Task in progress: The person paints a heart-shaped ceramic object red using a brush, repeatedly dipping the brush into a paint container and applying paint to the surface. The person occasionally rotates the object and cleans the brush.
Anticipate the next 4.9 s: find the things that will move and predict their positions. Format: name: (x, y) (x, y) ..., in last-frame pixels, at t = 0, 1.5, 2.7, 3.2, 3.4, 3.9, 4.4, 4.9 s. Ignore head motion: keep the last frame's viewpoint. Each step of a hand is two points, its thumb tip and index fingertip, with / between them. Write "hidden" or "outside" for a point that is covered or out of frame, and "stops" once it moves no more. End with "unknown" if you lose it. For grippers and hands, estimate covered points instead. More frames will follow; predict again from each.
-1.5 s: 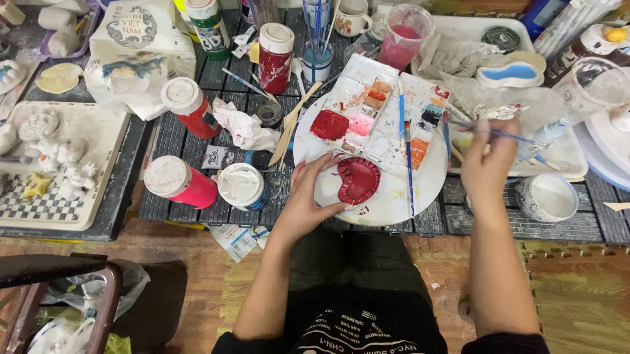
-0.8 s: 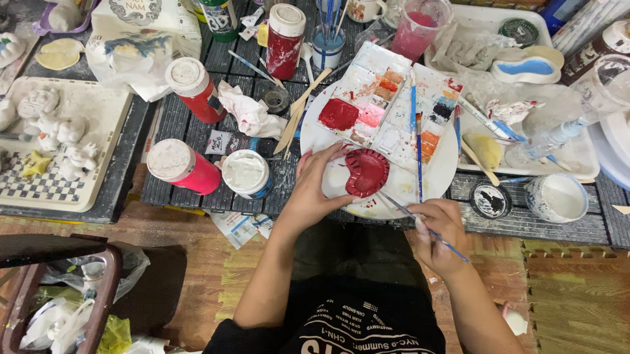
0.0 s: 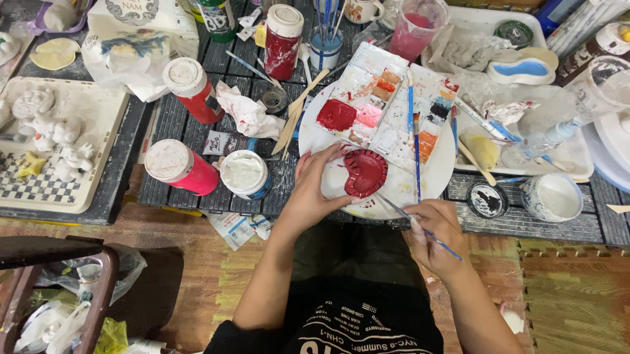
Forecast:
thin blue paintbrush: (419, 227) (484, 121) (443, 179) (439, 183) (448, 179) (487, 121) (515, 153) (426, 229)
left hand: (356, 202)/(336, 144) (360, 205)/(346, 148) (365, 205)/(342, 144) (366, 205)/(342, 145) (367, 206)/(342, 145) (367, 207)/(340, 146) (367, 210)/(341, 147) (355, 190)/(341, 146)
right hand: (413, 217)/(421, 223) (482, 115)/(484, 121) (443, 173)/(449, 176) (433, 175)/(437, 180) (451, 170)/(456, 175) (483, 117)/(489, 119) (501, 142)/(498, 145) (422, 221)/(432, 225)

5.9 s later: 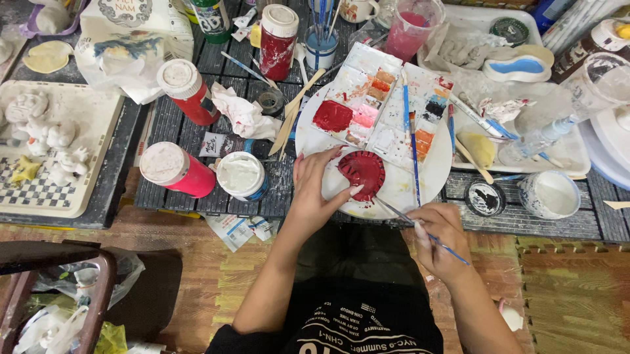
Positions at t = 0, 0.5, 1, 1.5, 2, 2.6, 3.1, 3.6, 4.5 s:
thin blue paintbrush: (422, 231) (423, 231) (423, 225) (422, 226) (491, 216) (479, 116) (460, 224) (424, 239) (420, 239)
left hand: (353, 192)/(338, 148) (353, 191)/(339, 149) (354, 191)/(338, 150) (354, 192)/(338, 150) (354, 192)/(339, 149) (358, 209)/(336, 148) (350, 191)/(338, 147) stops
right hand: (415, 222)/(422, 226) (416, 221)/(424, 226) (417, 216)/(423, 219) (415, 217)/(422, 220) (477, 202)/(483, 207) (478, 109)/(483, 116) (454, 212)/(462, 215) (415, 229)/(426, 232) (412, 229)/(420, 234)

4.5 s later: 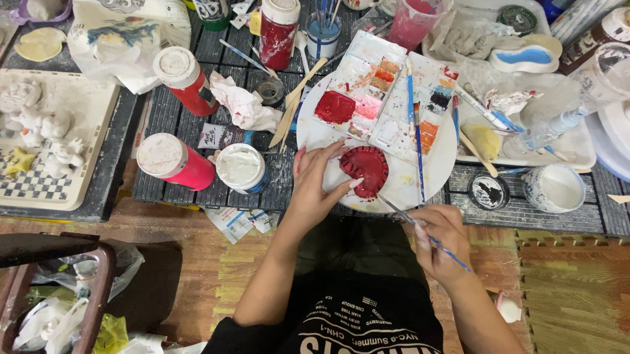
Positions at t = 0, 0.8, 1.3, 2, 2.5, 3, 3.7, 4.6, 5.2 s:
thin blue paintbrush: (424, 233) (427, 234) (478, 235) (485, 113) (486, 107) (520, 163) (433, 231) (429, 235) (437, 228)
left hand: (356, 185)/(341, 142) (355, 185)/(341, 144) (356, 187)/(340, 142) (355, 194)/(346, 145) (352, 183)/(346, 144) (346, 175)/(338, 143) (350, 177)/(333, 145) (359, 182)/(338, 153) (359, 183)/(339, 156)
right hand: (416, 223)/(425, 228) (421, 226)/(432, 230) (465, 217)/(473, 222) (480, 107)/(486, 112) (484, 101)/(490, 105) (518, 150)/(519, 162) (430, 223)/(439, 227) (423, 225)/(431, 228) (431, 218)/(440, 220)

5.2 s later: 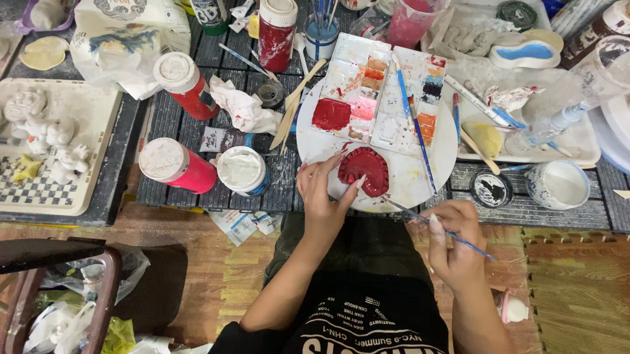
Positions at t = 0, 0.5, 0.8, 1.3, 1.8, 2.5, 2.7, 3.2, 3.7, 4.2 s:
thin blue paintbrush: (438, 228) (435, 229) (436, 230) (465, 232) (500, 107) (494, 100) (517, 161) (439, 190) (431, 198) (426, 197)
right hand: (432, 218)/(442, 219) (425, 216)/(434, 221) (427, 218)/(434, 221) (451, 213)/(456, 217) (497, 99)/(500, 108) (493, 91)/(496, 102) (511, 149)/(515, 152) (433, 185)/(436, 186) (422, 189)/(430, 193) (414, 192)/(421, 194)

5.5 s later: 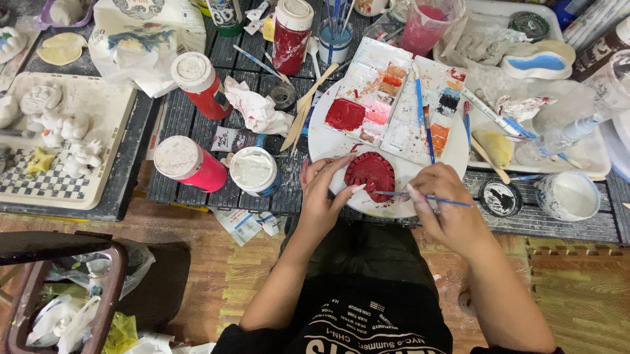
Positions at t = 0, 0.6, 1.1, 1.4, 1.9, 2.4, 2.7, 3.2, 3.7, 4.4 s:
thin blue paintbrush: (423, 198) (547, 122) (497, 97) (529, 128) (434, 179) (425, 184) (496, 171) (425, 200) stops
small clear spray bottle: (556, 141) (556, 141) (556, 141) (556, 141) (556, 141) (556, 141) (556, 141) (556, 141) (577, 123) (479, 113)
right hand: (411, 194)/(417, 191) (536, 111)/(547, 117) (489, 95)/(499, 97) (516, 115)/(525, 121) (427, 173)/(434, 175) (416, 179)/(425, 182) (478, 168)/(492, 166) (436, 266)/(444, 190) (547, 127)/(596, 107) (464, 124)/(460, 90)

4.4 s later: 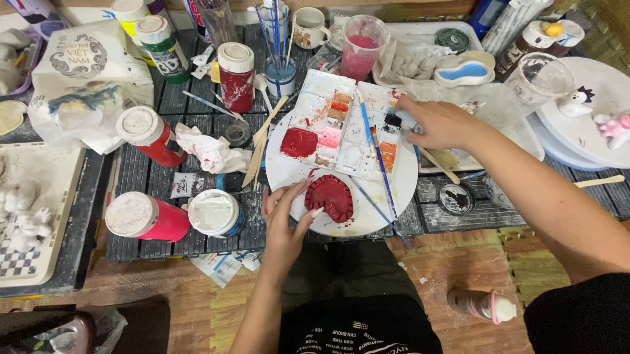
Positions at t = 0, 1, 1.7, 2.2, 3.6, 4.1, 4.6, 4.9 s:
thin blue paintbrush: (381, 213) (381, 213) (455, 230) (436, 120) (470, 135) (419, 188) (393, 196) (389, 198)
small clear spray bottle: (417, 128) (496, 139) stops
right hand: (409, 138)/(400, 108) (489, 126)/(522, 107) (446, 223)/(440, 223) (456, 113)/(455, 115) (518, 119)/(502, 127) (439, 180)/(436, 183) (402, 188)/(401, 189) (402, 189)/(401, 191)

